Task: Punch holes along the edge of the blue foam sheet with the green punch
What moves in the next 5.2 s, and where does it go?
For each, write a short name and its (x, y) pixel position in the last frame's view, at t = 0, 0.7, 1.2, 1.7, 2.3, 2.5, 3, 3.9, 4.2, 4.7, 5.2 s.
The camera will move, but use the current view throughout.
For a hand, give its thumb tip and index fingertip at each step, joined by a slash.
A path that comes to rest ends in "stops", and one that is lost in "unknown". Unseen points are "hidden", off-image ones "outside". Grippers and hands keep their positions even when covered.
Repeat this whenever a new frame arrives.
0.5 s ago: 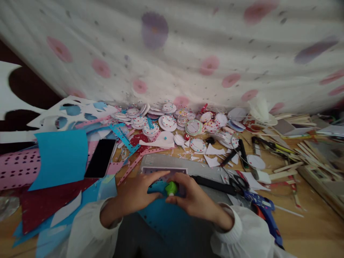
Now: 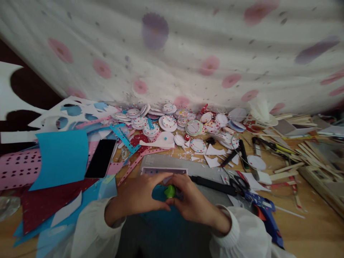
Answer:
green craft punch: (170, 191) (179, 180) (183, 179) (185, 191) (162, 183) (154, 173) (159, 181) (164, 187) stops
blue foam sheet with punched edges: (164, 219) (154, 210) (150, 214) (168, 210) (170, 218) (175, 205) (174, 209) (176, 212) (173, 217) stops
left hand: (168, 210)/(172, 175) (154, 190)/(160, 184) (142, 189)/(142, 188) (152, 192)/(150, 184) (161, 176)/(163, 174) (152, 170)/(153, 167) (158, 175)/(160, 175) (166, 194)/(167, 176) (168, 199)/(167, 181) (168, 194)/(166, 181) (169, 191)/(173, 182)
right hand: (167, 200)/(163, 188) (174, 187)/(173, 177) (180, 186)/(177, 177) (180, 205)/(179, 191) (175, 196)/(171, 179) (179, 188)/(178, 183) (178, 184)/(177, 188) (178, 185)/(176, 189) (176, 187)/(173, 191) (176, 186)/(174, 190) (164, 198)/(160, 181)

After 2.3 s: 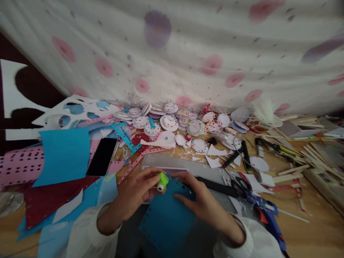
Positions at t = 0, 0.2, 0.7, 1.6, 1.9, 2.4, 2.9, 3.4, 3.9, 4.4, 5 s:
green craft punch: (162, 182) (154, 172) (160, 180) (164, 186) (164, 188) (164, 187) (166, 186) (163, 185) (165, 187) (163, 184) (160, 197)
blue foam sheet with punched edges: (169, 217) (175, 205) (174, 209) (176, 212) (173, 217) (172, 219) (172, 219) (172, 211) (171, 214) (169, 220) (178, 232)
left hand: (161, 175)/(163, 173) (152, 169)/(153, 166) (159, 174)/(161, 174) (167, 194)/(167, 176) (168, 199)/(167, 181) (168, 193)/(166, 181) (169, 190)/(173, 182) (167, 193)/(165, 180) (170, 192)/(169, 182) (167, 191)/(167, 180) (164, 206)/(165, 191)
right hand: (175, 195)/(172, 179) (180, 188)/(178, 182) (178, 184)/(178, 188) (178, 185)/(176, 189) (176, 187)/(174, 191) (176, 186)/(174, 189) (164, 197)/(161, 180) (177, 186)/(183, 195) (170, 197)/(163, 178) (172, 192)/(172, 185) (185, 201)/(180, 200)

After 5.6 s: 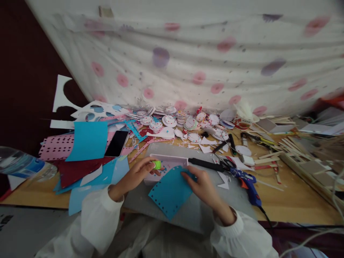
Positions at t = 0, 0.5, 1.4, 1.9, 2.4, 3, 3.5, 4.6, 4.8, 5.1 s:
green craft punch: (157, 165) (155, 166) (161, 156) (163, 156) (166, 159) (163, 157) (163, 159) (165, 162) stops
blue foam sheet with punched edges: (172, 191) (170, 191) (166, 177) (169, 176) (171, 182) (171, 179) stops
left hand: (156, 164)/(160, 160) (155, 165)/(156, 161) (162, 157)/(163, 155) (163, 154)/(166, 155) (167, 160)/(168, 158) (165, 158)/(166, 157) (166, 162)/(165, 157) (171, 169)/(166, 163) (171, 170)/(165, 161) (171, 171)/(163, 167)
right hand: (183, 172)/(183, 177) (183, 173)/(182, 178) (177, 160)/(175, 163) (179, 159)/(176, 162) (182, 165)/(180, 168) (181, 161)/(179, 165) (177, 159)/(175, 163) (178, 161)/(172, 162) stops

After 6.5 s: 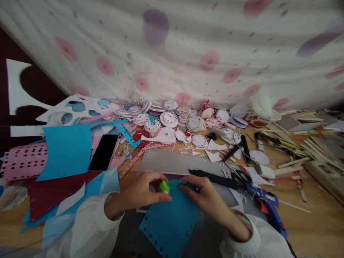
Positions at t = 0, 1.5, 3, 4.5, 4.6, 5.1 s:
green craft punch: (164, 188) (168, 185) (201, 194) (170, 178) (174, 178) (179, 184)
blue foam sheet with punched edges: (171, 219) (170, 221) (161, 243) (147, 205) (147, 203) (152, 200)
left hand: (172, 198)/(168, 187) (170, 193)/(172, 184) (146, 218)/(151, 230) (151, 179)/(154, 183) (150, 177)/(152, 183) (157, 177)/(156, 184)

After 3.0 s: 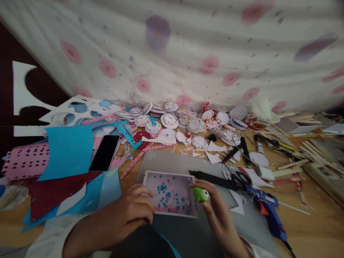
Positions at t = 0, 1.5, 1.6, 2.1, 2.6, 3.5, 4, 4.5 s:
green craft punch: (201, 194) (171, 178) (174, 179) (180, 184) (175, 171) (169, 180) (166, 183) (164, 184)
blue foam sheet with punched edges: (161, 242) (148, 205) (148, 203) (153, 200) (154, 199) (157, 200) (152, 202) (151, 206)
left hand: (147, 218)/(151, 229) (151, 179)/(155, 184) (150, 177)/(153, 183) (158, 177)/(156, 184) (156, 174)/(153, 181) (161, 173)/(163, 179) unknown
right hand: (203, 200)/(197, 186) (174, 186)/(167, 178) (178, 185)/(168, 181) (180, 188)/(172, 190) (169, 183)/(168, 173) (166, 190)/(162, 177) (161, 198)/(153, 180) (160, 196)/(154, 179)

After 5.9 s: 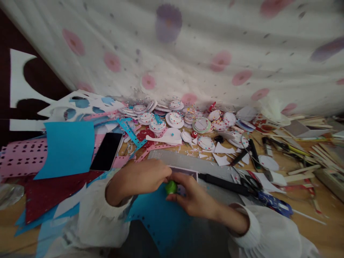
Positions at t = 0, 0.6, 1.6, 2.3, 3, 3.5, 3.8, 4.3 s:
green craft punch: (171, 188) (175, 188) (210, 179) (218, 187) (193, 196) (189, 198) (195, 192) (199, 197)
blue foam sheet with punched edges: (160, 217) (160, 217) (157, 230) (179, 185) (39, 155) (64, 143) (86, 133) (86, 133)
left hand: (163, 179)/(161, 185) (164, 176)/(162, 184) (150, 192)/(155, 195) (157, 165)/(155, 162) (18, 176)/(11, 169) unknown
right hand: (168, 197)/(163, 185) (173, 195)/(168, 186) (208, 185)/(204, 176) (206, 183)/(209, 185) (184, 194)/(187, 193) (181, 196)/(181, 197) (190, 199)/(188, 185) (192, 206)/(191, 183)

